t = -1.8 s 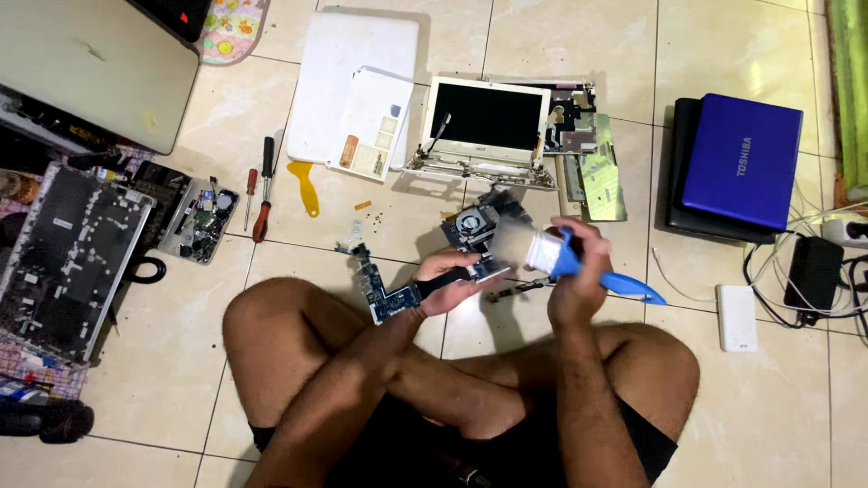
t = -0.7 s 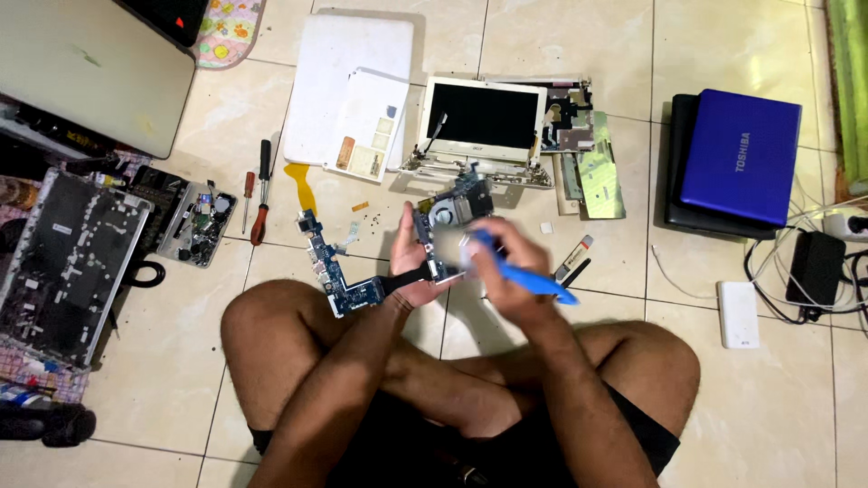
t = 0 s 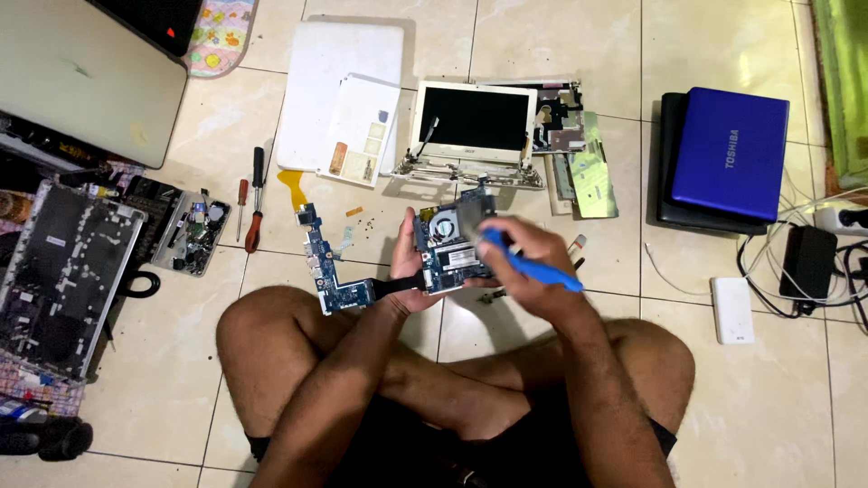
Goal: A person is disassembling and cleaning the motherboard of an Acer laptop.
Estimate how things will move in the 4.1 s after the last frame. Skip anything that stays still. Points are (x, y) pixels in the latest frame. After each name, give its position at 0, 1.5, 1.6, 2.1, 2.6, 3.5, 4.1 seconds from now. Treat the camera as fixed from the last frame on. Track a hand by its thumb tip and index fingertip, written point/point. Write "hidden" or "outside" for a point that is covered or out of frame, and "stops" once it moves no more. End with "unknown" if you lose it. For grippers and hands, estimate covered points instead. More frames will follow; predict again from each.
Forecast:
blue laptop motherboard with attached port board: (453, 253) (478, 262) (487, 273) stops
blue-handled paintbrush: (515, 255) (581, 249) (551, 263) (524, 261) (577, 238) (592, 232) (593, 252)
white Acer laptop screen and frame: (472, 131) (472, 131) (472, 131) (472, 131) (472, 131) (468, 103) (464, 102)
black and silver precision screwdriver: (494, 294) (494, 294) (494, 294) (494, 294) (494, 294) (494, 294) (563, 293)
laptop cooling fan with heatsink: (448, 222) (477, 236) (485, 248) stops
left hand: (409, 213)/(475, 221) (438, 214)/(495, 232) (451, 224)/(500, 242) (444, 285)/(446, 288) (442, 282)/(446, 284) (433, 139)/(441, 149) (457, 291)/(463, 252)
right hand: (472, 251)/(472, 233) (553, 239)/(547, 229) (521, 258)/(525, 252) (497, 255)/(502, 259) (568, 250)/(585, 236) (549, 255)/(561, 233) (556, 294)/(549, 285)

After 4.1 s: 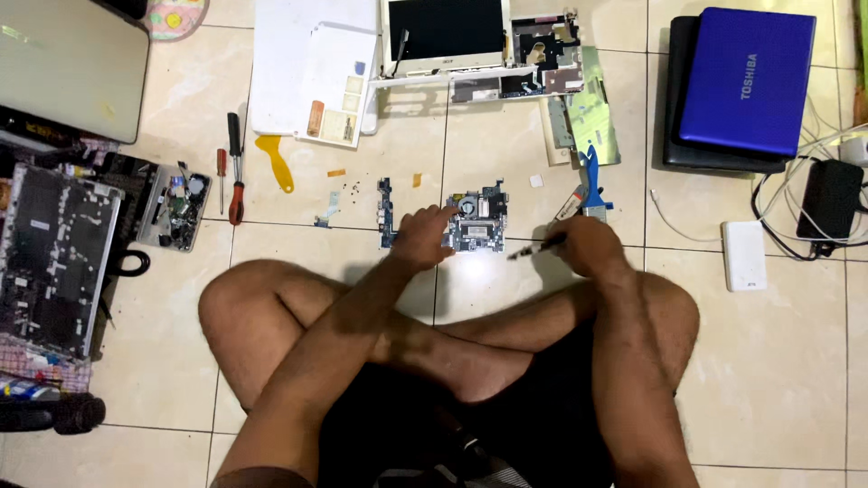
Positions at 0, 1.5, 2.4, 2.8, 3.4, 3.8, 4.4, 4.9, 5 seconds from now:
black and silver precision screwdriver: (538, 247) (506, 204) (495, 199) (497, 197) (502, 199) (505, 203) (493, 205) (517, 204) (518, 204)
left hand: (453, 252)/(457, 211) (455, 241)/(459, 207) (457, 243)/(458, 208) (458, 247)/(458, 221) (453, 323)/(450, 324) (460, 314)/(455, 297) (455, 331)/(458, 322) (441, 231)/(449, 219) (399, 192)/(396, 196)
right hand: (556, 248)/(548, 240) (511, 217)/(513, 215) (509, 216)/(507, 210) (507, 218)/(498, 200) (506, 211)/(505, 206) (510, 210)/(507, 206) (504, 210)/(498, 206) (524, 210)/(520, 203) (529, 210)/(523, 203)

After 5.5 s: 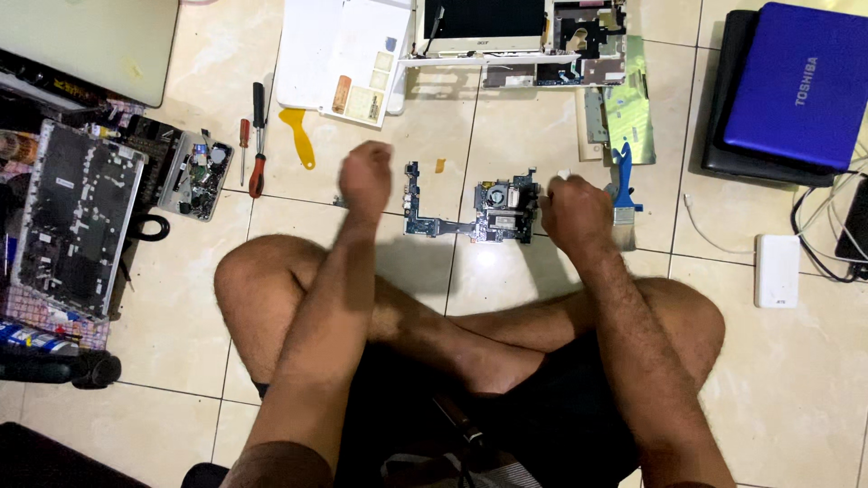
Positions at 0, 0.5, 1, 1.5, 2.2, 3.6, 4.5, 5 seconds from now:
black and silver precision screwdriver: (545, 194) (538, 199) (546, 201) (563, 202) (566, 198) (556, 191) (519, 174) (518, 164)
left hand: (387, 153)/(390, 155) (493, 243)/(504, 216) (493, 246)/(504, 217) (497, 224)/(499, 208) (480, 198)/(486, 193) (491, 229)/(495, 201) (493, 229)/(493, 197) (491, 229)/(492, 194)
right hand: (547, 199)/(554, 202) (539, 203)/(547, 189) (543, 207)/(552, 191) (558, 207)/(557, 198) (555, 198)/(558, 192) (550, 184)/(552, 184) (519, 183)/(522, 182) (521, 173)/(518, 168)

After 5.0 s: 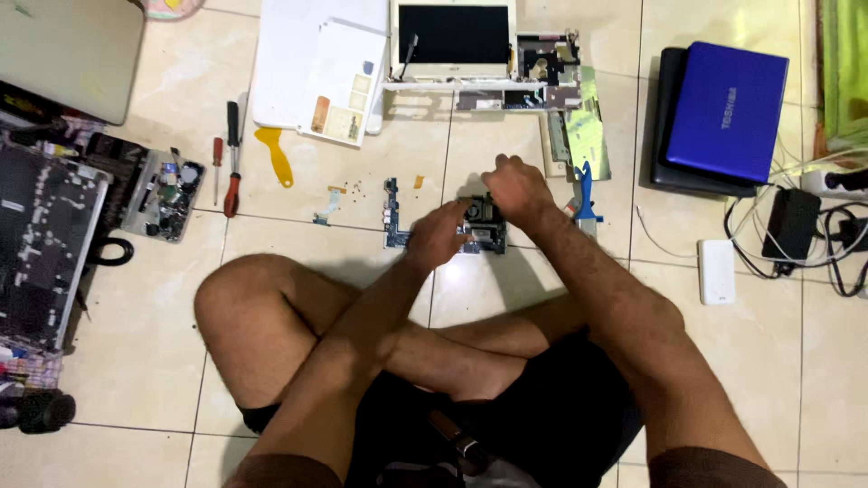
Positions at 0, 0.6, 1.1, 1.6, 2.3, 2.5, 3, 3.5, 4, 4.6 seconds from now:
black and silver precision screwdriver: (494, 180) (503, 186) (504, 188) (510, 190) (534, 202) (532, 206) (536, 201) (535, 200) (526, 210) (503, 214)
left hand: (471, 241)/(469, 209) (469, 242)/(471, 207) (468, 241)/(471, 202) (468, 241)/(472, 202) (460, 214)/(462, 209) (470, 214)/(474, 206) (488, 205)/(488, 200) (420, 193)/(410, 193) (422, 193)/(419, 191) (461, 227)/(462, 213)
right hand: (497, 188)/(494, 184) (503, 193)/(497, 186) (499, 195)/(507, 176) (503, 197)/(511, 185) (533, 201)/(534, 196) (533, 202)/(534, 198) (536, 200)/(537, 197) (535, 196)/(538, 194) (522, 209)/(522, 207) (504, 213)/(502, 209)

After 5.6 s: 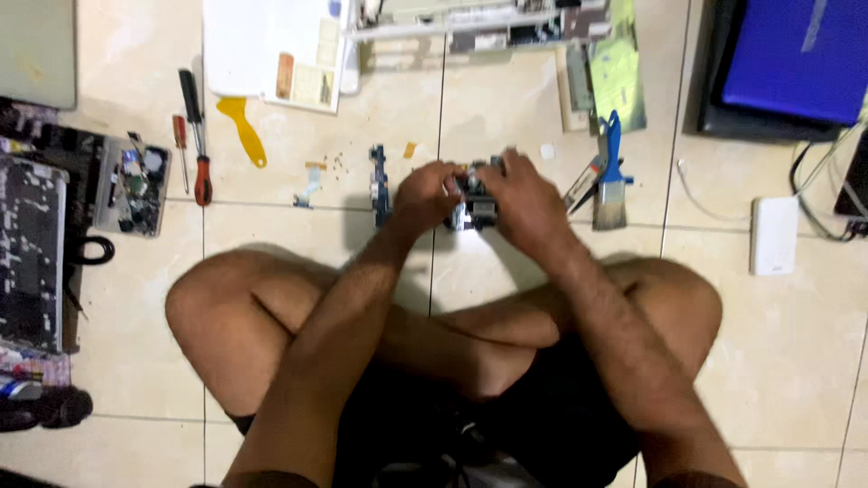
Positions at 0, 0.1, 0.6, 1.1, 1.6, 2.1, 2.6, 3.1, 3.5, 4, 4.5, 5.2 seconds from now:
blue laptop motherboard with attached port board: (472, 206) (472, 206) (472, 206) (472, 206) (472, 206) (472, 206) (472, 206) (472, 206) (486, 203) (489, 208) (489, 214) (471, 210)
black and silver precision screwdriver: (486, 168) (491, 184) (500, 177) (504, 188) (541, 174) (547, 157) (545, 168) stops
laptop cooling fan with heatsink: (471, 182) (471, 182) (471, 182) (471, 182) (471, 182) (471, 182) (471, 182) (485, 178) (486, 178) (490, 181) (488, 187) (463, 157)
left hand: (462, 198)/(464, 178) (460, 197)/(463, 181) (462, 201)/(464, 184) (461, 201)/(469, 186) (471, 188)/(476, 184) (404, 173)/(405, 170) (475, 213)/(448, 185) (482, 199)/(473, 168) (478, 201)/(474, 169) (482, 210)/(478, 172) (483, 207)/(479, 177) (454, 169)/(452, 166)
right hand: (497, 197)/(485, 177) (489, 199)/(496, 181) (498, 205)/(496, 181) (502, 196)/(503, 182) (533, 175)/(528, 163) (552, 176)/(558, 172) (603, 176)/(627, 158) (508, 205)/(508, 171) (503, 200)/(507, 167) (515, 202)/(515, 173) (515, 205)/(519, 177) (476, 193)/(476, 185)

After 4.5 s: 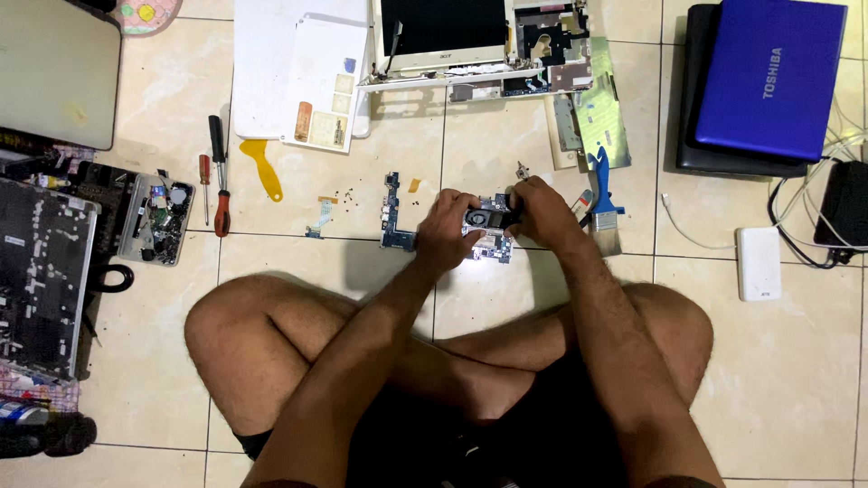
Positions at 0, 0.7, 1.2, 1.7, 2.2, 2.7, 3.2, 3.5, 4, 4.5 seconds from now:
blue laptop motherboard with attached port board: (487, 240) (469, 236) stops
laptop cooling fan with heatsink: (486, 217) (463, 190) (467, 192) (465, 206) (464, 208) (468, 210) stops
left hand: (481, 235)/(478, 208) (454, 201)/(452, 198) (456, 200)/(455, 194) (453, 218)/(457, 197) (457, 217)/(460, 203) (456, 218)/(460, 206) stops
right hand: (511, 233)/(515, 208) (475, 222)/(475, 215) (472, 218)/(470, 210) (464, 223)/(466, 218) (461, 222)/(471, 219) (477, 211)/(477, 208) stops

